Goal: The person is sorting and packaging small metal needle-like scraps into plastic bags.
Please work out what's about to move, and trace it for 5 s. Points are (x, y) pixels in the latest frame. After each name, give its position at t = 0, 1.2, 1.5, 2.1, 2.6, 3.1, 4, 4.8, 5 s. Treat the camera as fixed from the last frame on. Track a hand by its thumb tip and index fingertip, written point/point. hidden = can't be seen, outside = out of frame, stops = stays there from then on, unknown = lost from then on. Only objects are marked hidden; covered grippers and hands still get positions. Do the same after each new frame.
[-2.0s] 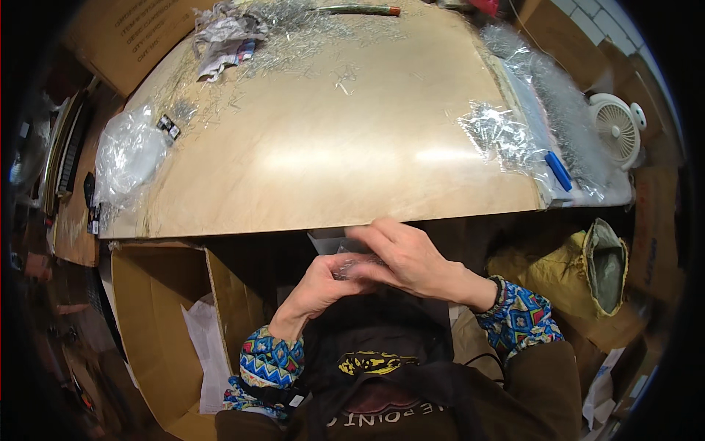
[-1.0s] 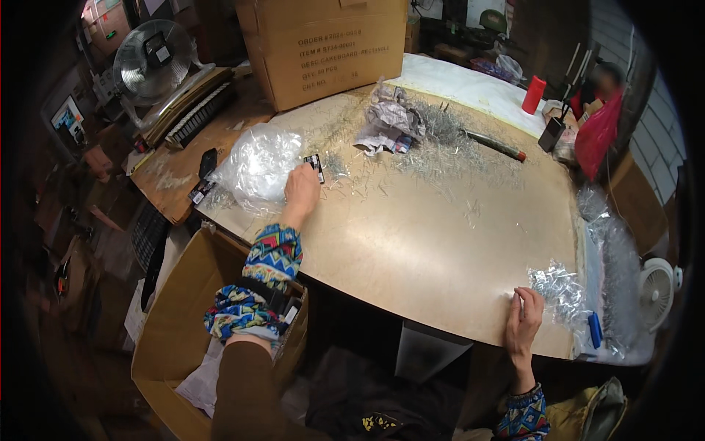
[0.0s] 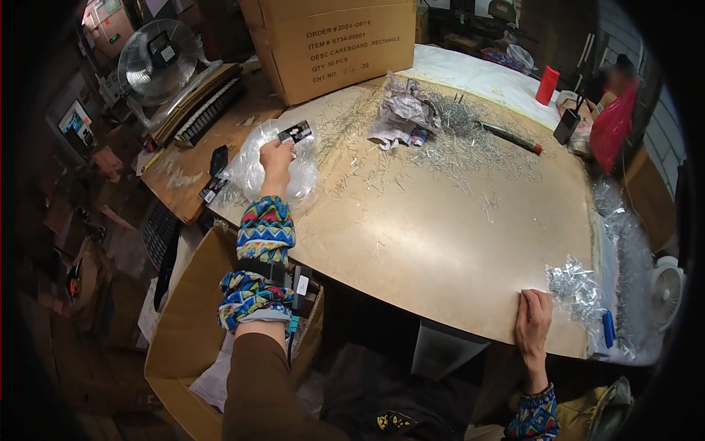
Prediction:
clear bag with black header card: (294, 136) (314, 146) stops
small clear plastic bag: hidden hidden hidden hidden (291, 333) (291, 333) (296, 333) (299, 315) (317, 313)
left hand: (293, 139)/(291, 141) (308, 199)/(306, 198) (318, 229)/(317, 221) (311, 236)/(299, 216) (261, 229)/(259, 226) (302, 361)/(301, 356) (298, 352)/(295, 346) (305, 316)/(303, 318) (319, 318)/(315, 320)
right hand: (526, 298)/(527, 293) (524, 302)/(523, 295) (521, 302)/(521, 296) (432, 317)/(429, 305) (444, 315)/(442, 306) (438, 306)/(432, 292) (460, 319)/(448, 304) (462, 316)/(448, 303) (455, 318)/(443, 306)

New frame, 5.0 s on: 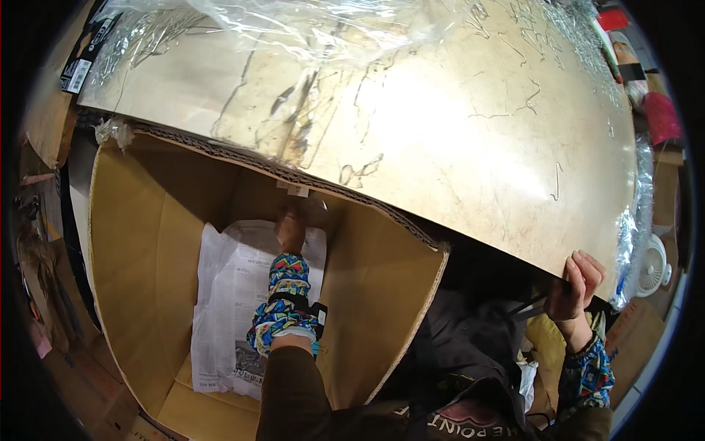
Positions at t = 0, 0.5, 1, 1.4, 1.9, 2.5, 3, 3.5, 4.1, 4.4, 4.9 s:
small clear plastic bag: (302, 209) (234, 264) (547, 370) (573, 345) (555, 366) (571, 390) (558, 390) (521, 342) (509, 332) (491, 320) (497, 322)
small clear plastic bag: hidden (229, 252) (463, 383) (499, 359) (495, 377) (489, 396) (470, 394) (463, 372) (456, 348) (453, 353) (456, 357)
left hand: (301, 211)/(294, 214) (225, 260)/(215, 250) (492, 346)/(489, 328) (545, 309)/(533, 298) (536, 331)/(533, 321) (521, 362)/(515, 361) (510, 353)/(502, 360) (473, 318)/(474, 310) (487, 300)/(483, 288) (481, 299)/(479, 286) (481, 305)/(477, 288)
right hand: (564, 265)/(571, 260) (556, 261)/(567, 250) (536, 325)/(520, 317) (570, 311)/(569, 301) (554, 322)/(549, 315) (542, 357)/(534, 354) (529, 358)/(526, 355) (505, 322)/(501, 314) (500, 302)/(506, 295) (496, 259)/(491, 253) (409, 275)/(406, 270)

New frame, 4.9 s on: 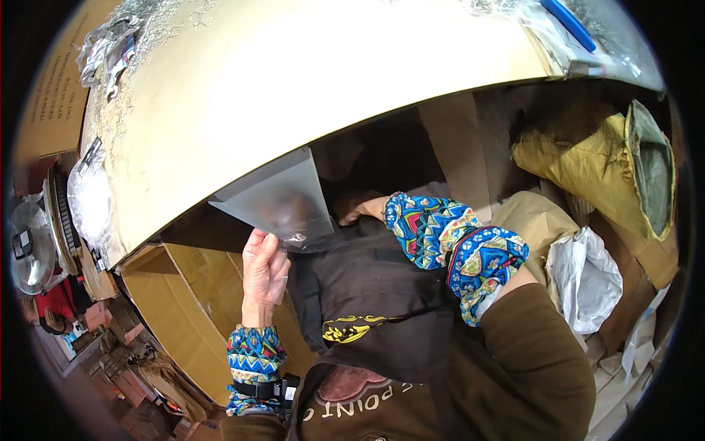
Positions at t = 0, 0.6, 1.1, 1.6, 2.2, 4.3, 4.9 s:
small clear plastic bag: (301, 243) (315, 241) (323, 238) (326, 236) (325, 246) (317, 260) (320, 33)
small clear plastic bag: (275, 289) (286, 274) (305, 260) (301, 270) (297, 283) (320, 295) (295, 285)
bunch of metal needle scraps: hidden hidden (163, 40) (212, 42) (234, 55) (320, 261) (313, 45)
left hand: (272, 235)/(272, 222) (284, 228)/(282, 222) (304, 222)/(301, 219) (308, 230)/(309, 223) (305, 237)/(310, 226) (338, 257)/(338, 239) (293, 243)/(307, 223)
right hand: (344, 220)/(348, 216) (373, 161)/(387, 172) (157, 73)/(168, 61) (219, 72)/(209, 55) (233, 61)/(223, 39) (318, 260)/(304, 220) outside

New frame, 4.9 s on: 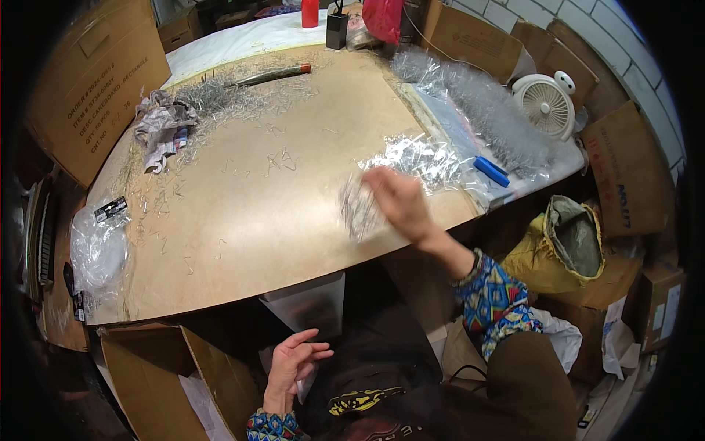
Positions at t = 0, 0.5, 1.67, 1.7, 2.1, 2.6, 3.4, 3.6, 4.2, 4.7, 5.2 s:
small clear plastic bag: (361, 205) (361, 155) stops
small clear plastic bag: (305, 377) (315, 309) (329, 341) (330, 341) (350, 364) (347, 372) (338, 350) (337, 348) (337, 338) (335, 338) (329, 342)
bunch of metal needle scraps: hidden hidden hidden hidden hidden hidden hidden hidden (178, 199) (265, 182) (269, 202)
left hand: (307, 343)/(313, 331) (255, 280)/(263, 259) (311, 334)/(305, 325) (311, 330)/(305, 322) (316, 358)/(319, 360) (325, 363)/(321, 368) (320, 355)/(316, 350) (312, 344)/(311, 340) (316, 335)/(311, 328) (317, 334)/(312, 325) (310, 335)/(305, 329)
right hand: (366, 179)/(370, 181) (327, 275)/(325, 269) (321, 323)/(321, 317) (322, 329)/(321, 323) (340, 349)/(344, 347) (357, 356)/(366, 353) (359, 335)/(355, 331) (361, 329)/(354, 325) (169, 224)/(160, 209) (258, 180)/(247, 171) (246, 166)/(247, 147)

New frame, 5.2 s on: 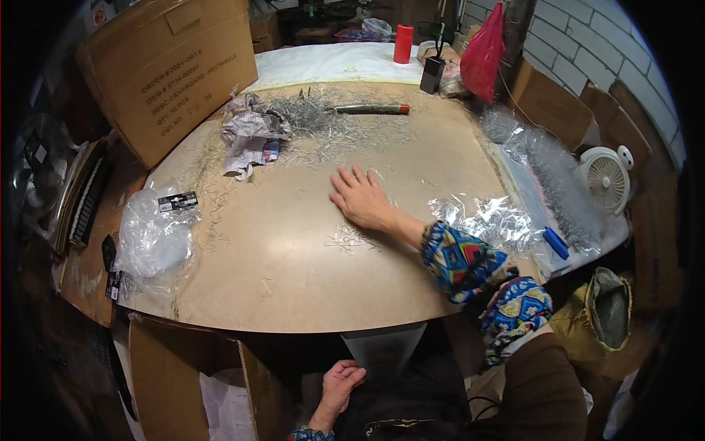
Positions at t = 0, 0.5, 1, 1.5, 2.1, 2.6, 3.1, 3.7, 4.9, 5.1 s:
small clear plastic bag: (377, 378) (378, 378) (379, 376) (382, 384) (383, 378) (384, 380) (377, 383) (376, 375) (399, 290) (403, 290)
bunch of metal needle scraps: (349, 237) (347, 241) (333, 255) (334, 253) (349, 268) (379, 367) (377, 381) (380, 379) (400, 288) (402, 288)
left hand: (360, 369)/(355, 363) (360, 368)/(357, 361) (361, 367)/(357, 362) (361, 369)/(370, 360) (383, 382)/(388, 372) (384, 386)/(388, 376) (389, 390)/(392, 376) (379, 376)/(385, 362) (372, 345)/(376, 326) (380, 349)/(385, 338)
right hand: (333, 197)/(335, 178) (348, 227)/(347, 204) (330, 214)/(330, 198) (313, 263)/(310, 233) (351, 289)/(361, 253) (385, 356)/(381, 346) (390, 386)/(382, 377) (373, 330)/(369, 324) (400, 265)/(407, 267) (402, 268)/(415, 271)

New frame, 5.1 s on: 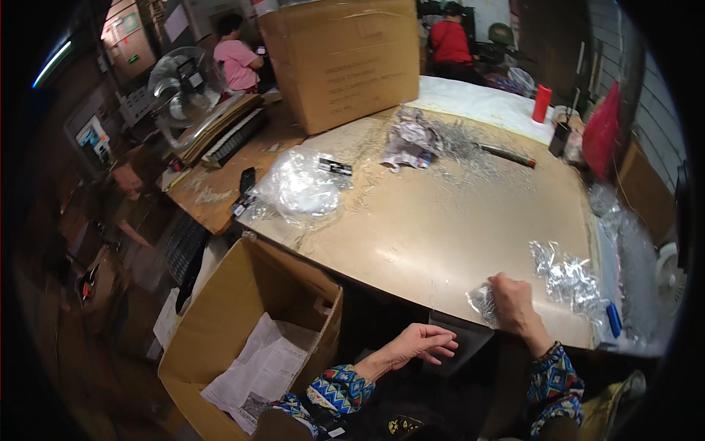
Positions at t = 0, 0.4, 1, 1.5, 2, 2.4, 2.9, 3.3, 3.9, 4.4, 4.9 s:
small clear plastic bag: (484, 301) (455, 314) (460, 320) (456, 310) (454, 310) (457, 310) (454, 307) (458, 304) (457, 309) (468, 301) (465, 313)
bunch of metal needle scraps: (483, 303) (453, 320) (459, 324) (452, 315) (450, 314) (453, 313) (451, 310) (456, 306) (451, 311) (464, 303) (464, 314)
left hand: (448, 338)/(452, 336) (447, 318)/(452, 308) (452, 324)/(458, 317) (450, 324)/(455, 313) (449, 312)/(454, 302) (451, 321)/(460, 306) (452, 321)/(459, 305) (452, 318)/(461, 303) (457, 321)/(464, 297) (466, 315)/(470, 297) (465, 319)/(471, 303)
right hand: (490, 282)/(499, 289) (475, 274)/(468, 276) (463, 293)/(461, 286) (474, 294)/(475, 294) (470, 303)/(468, 298) (469, 298)/(466, 291) (473, 286)/(472, 282) (459, 286)/(459, 281) (466, 316)/(467, 276) (475, 312)/(479, 276) (479, 304)/(487, 286)

